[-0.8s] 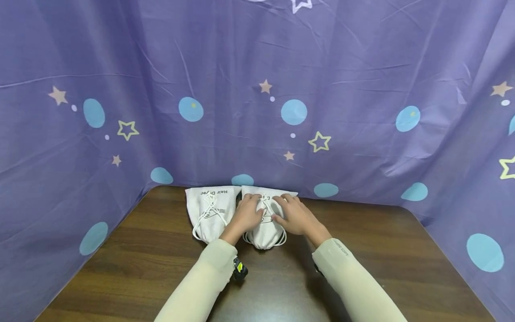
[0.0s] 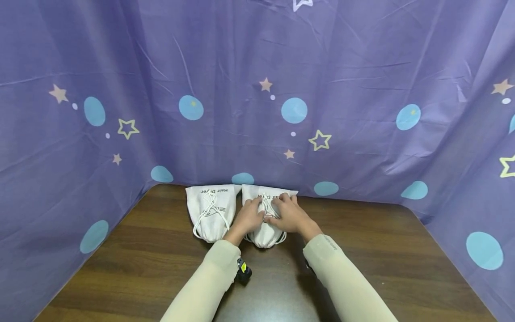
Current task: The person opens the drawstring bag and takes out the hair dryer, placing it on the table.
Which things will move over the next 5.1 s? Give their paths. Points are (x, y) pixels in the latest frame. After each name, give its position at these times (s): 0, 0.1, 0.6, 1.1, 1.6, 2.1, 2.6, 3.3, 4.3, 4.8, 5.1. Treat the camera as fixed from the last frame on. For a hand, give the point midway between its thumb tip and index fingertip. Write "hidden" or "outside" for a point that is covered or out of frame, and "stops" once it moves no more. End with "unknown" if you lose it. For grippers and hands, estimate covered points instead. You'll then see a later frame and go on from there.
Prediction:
white drawstring hair dryer bag: (267, 214) (268, 214) (272, 218) (280, 222) (287, 224) (295, 228) (303, 232) (312, 238) (323, 243) stops
left hand: (257, 204) (257, 205) (262, 208) (270, 212) (278, 215) (285, 218) (293, 222) (304, 227) (316, 235) (318, 274) (313, 280)
right hand: (263, 211) (263, 211) (268, 215) (277, 219) (284, 223) (293, 225) (302, 229) (312, 235) (325, 240) stops

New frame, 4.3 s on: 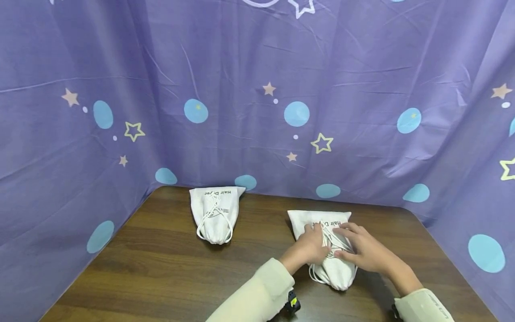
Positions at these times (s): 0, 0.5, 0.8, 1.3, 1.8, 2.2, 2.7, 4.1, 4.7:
white drawstring hair dryer bag: (325, 244) (325, 244) (324, 244) (324, 244) (324, 232) (328, 222) (331, 219) stops
left hand: (318, 237) (321, 275) (315, 281) (315, 276) (316, 254) (319, 232) (317, 215) (326, 219) (325, 223)
right hand: (327, 241) (330, 244) (328, 244) (329, 242) (331, 232) (335, 216) (336, 214) (333, 212) (337, 215)

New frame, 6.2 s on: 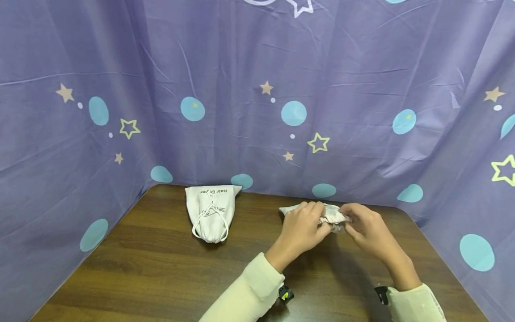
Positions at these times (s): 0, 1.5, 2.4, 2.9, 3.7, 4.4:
left hand: (316, 219) (314, 218) (304, 225) (297, 221) (297, 221) (300, 229)
right hand: (338, 219) (351, 219) (355, 224) (360, 220) (364, 219) (364, 227)

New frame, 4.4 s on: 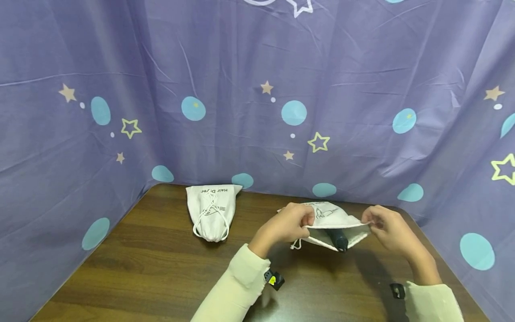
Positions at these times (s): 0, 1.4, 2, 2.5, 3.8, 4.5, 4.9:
white drawstring hair dryer bag: (327, 222) (323, 233) (322, 232) (323, 231) (322, 228) (320, 229) (318, 230)
dark blue hair dryer: (337, 237) (337, 237) (334, 257) (333, 251) (344, 239) hidden hidden
left hand: (300, 228) (309, 242) (308, 239) (311, 243) (281, 221) (279, 228) (272, 227)
right hand: (363, 226) (340, 259) (325, 258) (322, 255) (339, 242) (339, 236) (340, 234)

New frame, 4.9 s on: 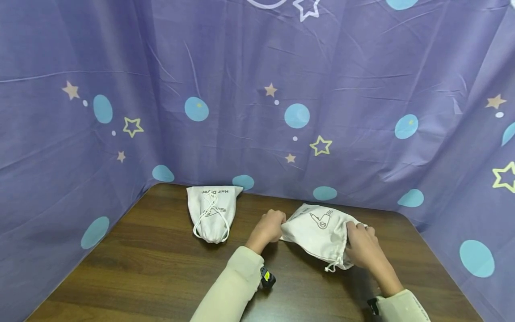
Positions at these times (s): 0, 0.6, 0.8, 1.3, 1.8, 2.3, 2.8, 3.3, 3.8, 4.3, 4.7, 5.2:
white drawstring hair dryer bag: (319, 233) (313, 232) (314, 232) (309, 231) (310, 232) (309, 229) (309, 224) (310, 222) (310, 219) (304, 225) (297, 231) (295, 234)
dark blue hair dryer: hidden (347, 234) (347, 233) (346, 232) (345, 232) (341, 232) (334, 233) (333, 233) (331, 231) (332, 234) stops
left hand: (273, 230) (270, 229) (271, 233) (262, 222) (276, 231) (271, 227) (273, 221) (279, 224) (276, 223) (287, 221) (297, 212) (295, 212)
right hand: (341, 237) (341, 234) (342, 235) (343, 235) (343, 235) (344, 233) (349, 232) (348, 231) (352, 231) (346, 233) (343, 233) (342, 232)

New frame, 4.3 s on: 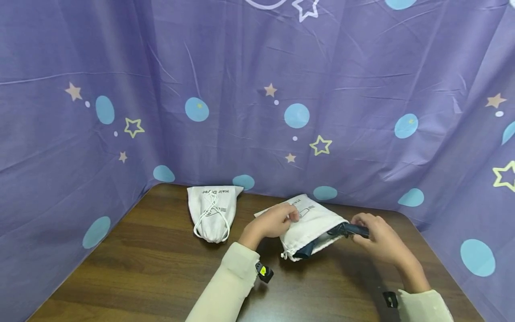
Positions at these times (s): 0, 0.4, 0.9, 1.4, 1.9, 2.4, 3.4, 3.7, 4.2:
white drawstring hair dryer bag: (304, 224) (297, 231) (295, 234) (291, 235) (285, 235) (284, 236) (280, 234) (280, 233) (283, 237)
dark blue hair dryer: (332, 233) (332, 234) (333, 235) (328, 232) (325, 227) (325, 228) (326, 227) (329, 223) (338, 216)
left hand: (287, 221) (297, 212) (295, 212) (284, 210) (290, 208) (291, 212) (284, 208) (284, 209) (285, 213)
right hand: (346, 232) (343, 232) (342, 232) (344, 232) (347, 230) (348, 231) (356, 228) (362, 227) (373, 224)

